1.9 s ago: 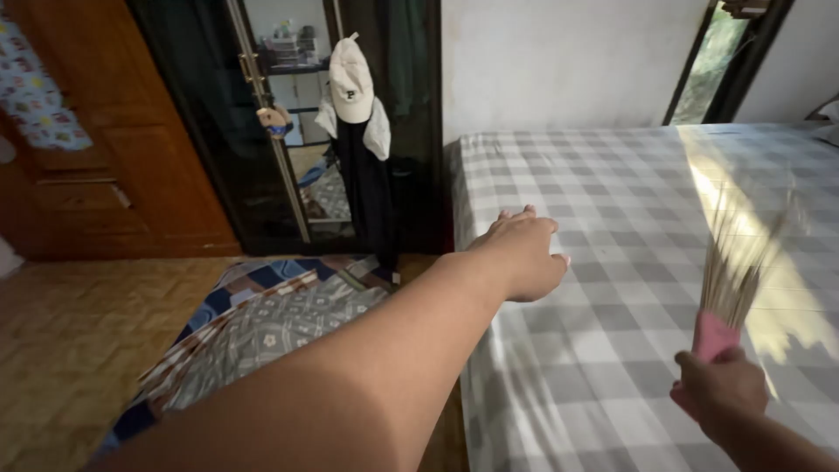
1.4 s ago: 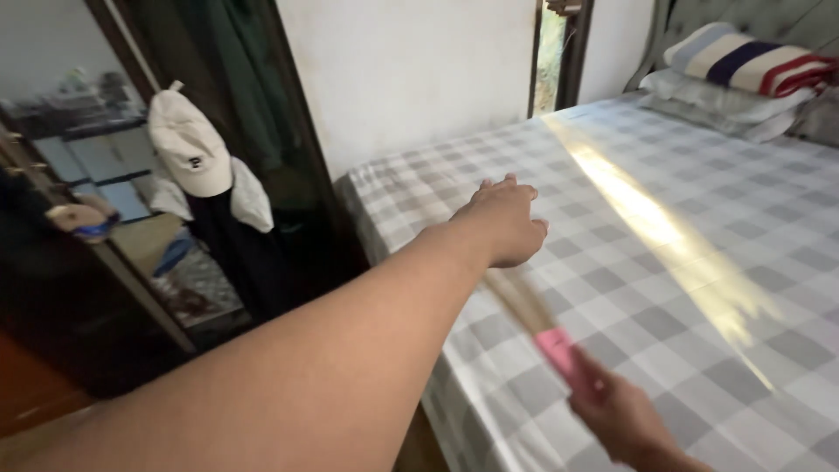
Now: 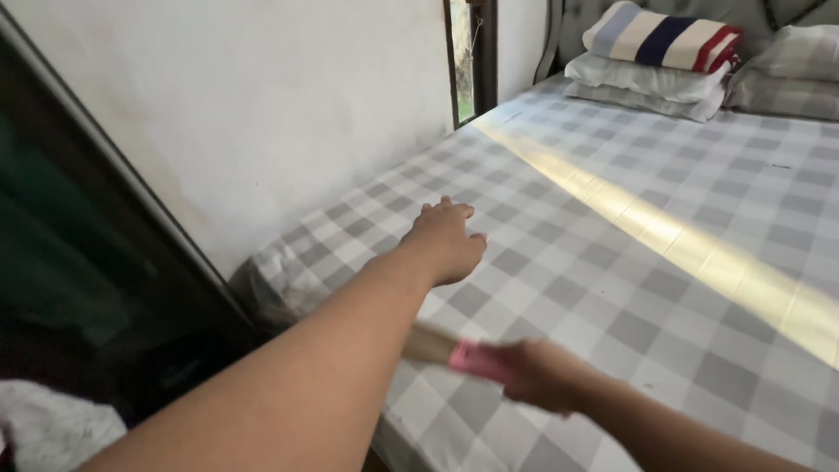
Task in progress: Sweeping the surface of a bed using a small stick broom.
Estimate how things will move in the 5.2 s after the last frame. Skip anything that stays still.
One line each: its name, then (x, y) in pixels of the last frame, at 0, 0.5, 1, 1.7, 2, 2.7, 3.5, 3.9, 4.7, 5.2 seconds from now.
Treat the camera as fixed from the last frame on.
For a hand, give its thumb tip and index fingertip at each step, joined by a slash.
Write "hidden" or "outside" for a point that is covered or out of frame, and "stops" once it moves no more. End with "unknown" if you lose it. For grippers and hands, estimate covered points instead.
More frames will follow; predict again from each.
small stick broom with pink handle: (443, 350) (472, 316) (592, 212) (559, 190) (505, 255) (608, 201) (609, 242) (465, 248) (441, 178) (489, 231)
left hand: (485, 246)/(470, 215) (494, 199)/(488, 176) (492, 162)/(500, 143) (427, 160)/(437, 149) (434, 162)/(443, 152) (418, 181)/(423, 174) (436, 201)/(443, 194) (442, 209)/(450, 200) (454, 190)/(439, 195) (461, 254)/(481, 238)
right hand: (527, 411)/(496, 371) (520, 343)/(503, 333) (576, 278)/(614, 257) (539, 240)/(572, 229) (500, 307)/(509, 297) (581, 232)/(600, 233) (573, 304)/(585, 298) (463, 292)/(486, 276) (425, 219)/(440, 223) (494, 219)/(506, 228)

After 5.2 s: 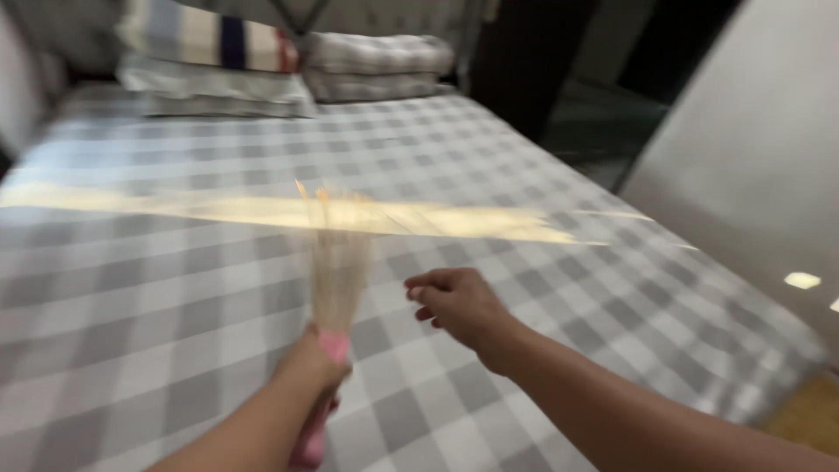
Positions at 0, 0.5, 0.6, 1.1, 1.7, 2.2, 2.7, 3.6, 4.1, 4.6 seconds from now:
small stick broom with pink handle: (334, 315) (565, 331) (491, 273) (707, 434) (565, 338) (595, 315) (616, 297) (652, 253) (665, 341) (630, 260)
left hand: (346, 371)/(322, 331) (505, 388)/(530, 315) (489, 345)/(469, 272) (644, 459)/(652, 417) (569, 394)/(535, 331) unknown
right hand: (413, 298)/(406, 296) (625, 256)/(609, 251) (675, 252)/(657, 246) (766, 266)/(745, 258) (694, 340)/(661, 326) (578, 339)/(577, 355) (612, 336)/(637, 372) (639, 276)/(621, 264) (721, 267)/(697, 251) outside/(814, 246)

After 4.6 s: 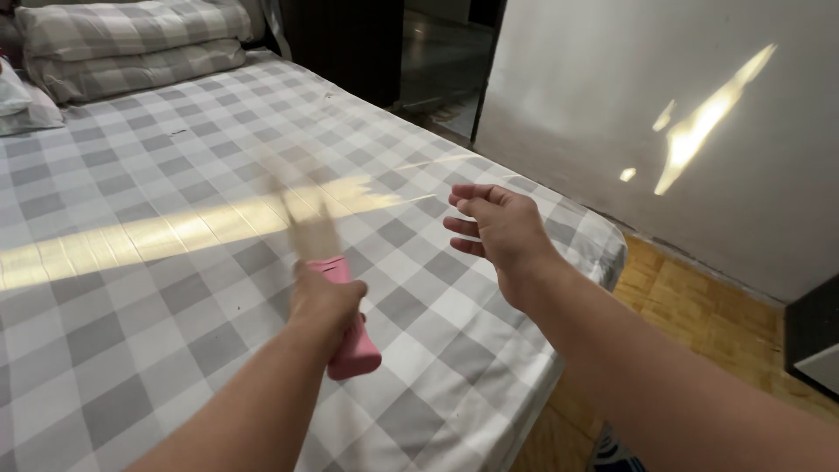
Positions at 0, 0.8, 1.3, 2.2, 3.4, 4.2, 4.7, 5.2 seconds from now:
small stick broom with pink handle: (320, 249) (511, 222) (366, 274) (350, 227) (510, 229) (443, 212) (559, 138) (554, 177)
left hand: (365, 291)/(314, 262) (515, 271)/(481, 222) (401, 315)/(343, 294) (418, 268)/(384, 239) (538, 273)/(488, 244) (489, 227)/(438, 232) (572, 177)/(545, 157) (579, 193)/(558, 184)
right hand: (466, 203)/(453, 196) (533, 148)/(521, 145) (548, 131)/(536, 124) (607, 87)/(595, 79) (690, 96)/(680, 89) (662, 67)/(654, 62) (713, 56)/(706, 50) (677, 55)/(668, 51)

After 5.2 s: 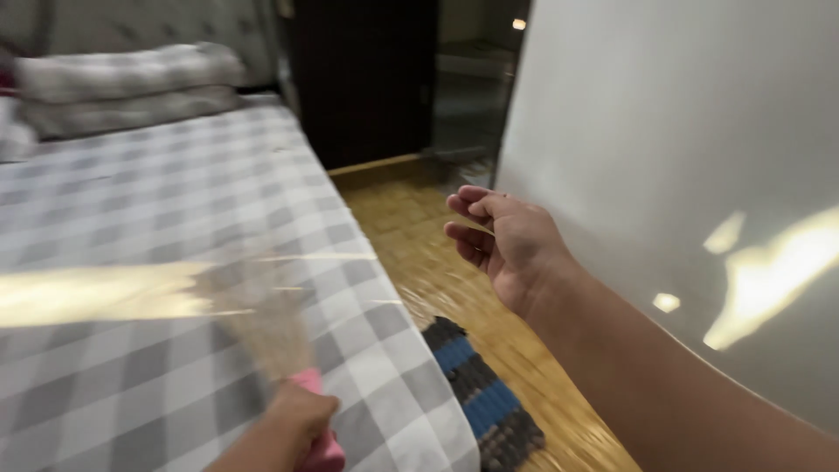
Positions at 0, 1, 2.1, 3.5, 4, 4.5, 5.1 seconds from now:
small stick broom with pink handle: (291, 357) (301, 307) (417, 219) (256, 140) (355, 121) (236, 91) (273, 80)
left hand: (321, 394)/(313, 363) (328, 321)/(292, 308) (422, 267)/(397, 234) (297, 157)/(271, 163) (370, 139)/(343, 131) (274, 108)/(230, 109) (288, 106)/(268, 93)
right hand: (476, 205)/(463, 194) (439, 161)/(428, 152) (482, 103)/(468, 99) (354, 74)/(344, 71) (362, 58)/(355, 55) (365, 54)/(358, 51) (332, 25)/(326, 22)

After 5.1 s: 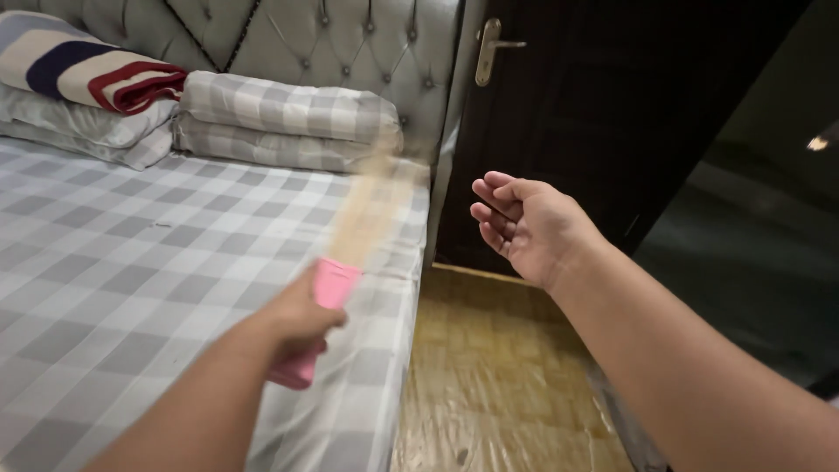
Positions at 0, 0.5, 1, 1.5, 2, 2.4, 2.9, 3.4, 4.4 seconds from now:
small stick broom with pink handle: (346, 252) (300, 298) (222, 195) (358, 205) (288, 210) (356, 173) (224, 241) (348, 248) (198, 419)
left hand: (343, 320)/(331, 269) (317, 350)/(291, 316) (267, 235)/(201, 206) (339, 241)/(337, 216) (313, 234)/(287, 235) (353, 207)/(341, 181) (256, 277)/(210, 261) (338, 303)/(313, 277) (13, 450)/outside
right hand: (503, 199)/(493, 186) (384, 176)/(377, 168) (354, 145)/(347, 138) (367, 117)/(361, 111) (396, 112)/(391, 107) (396, 118)/(389, 113) (340, 136)/(330, 132) (269, 179)/(252, 176) (206, 406)/(209, 413)

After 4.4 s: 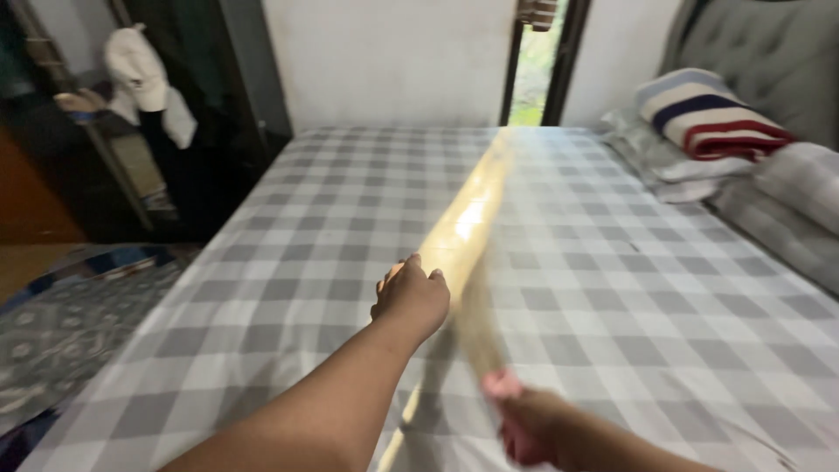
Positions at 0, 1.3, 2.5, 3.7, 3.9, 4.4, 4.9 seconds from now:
small stick broom with pink handle: (488, 357) (312, 286) (445, 290) (285, 288) (406, 216) (336, 307) (475, 214)
left hand: (435, 274)/(412, 256) (278, 300)/(238, 283) (252, 242)/(250, 219) (345, 206)/(339, 183) (319, 195)/(314, 175) (343, 217)/(338, 194) (340, 199)/(336, 180)
right hand: (495, 355)/(495, 363) (393, 311)/(378, 292) (438, 317)/(442, 330) (316, 302)/(317, 296) (433, 254)/(443, 261) (368, 338)/(383, 340) (480, 256)/(488, 258)

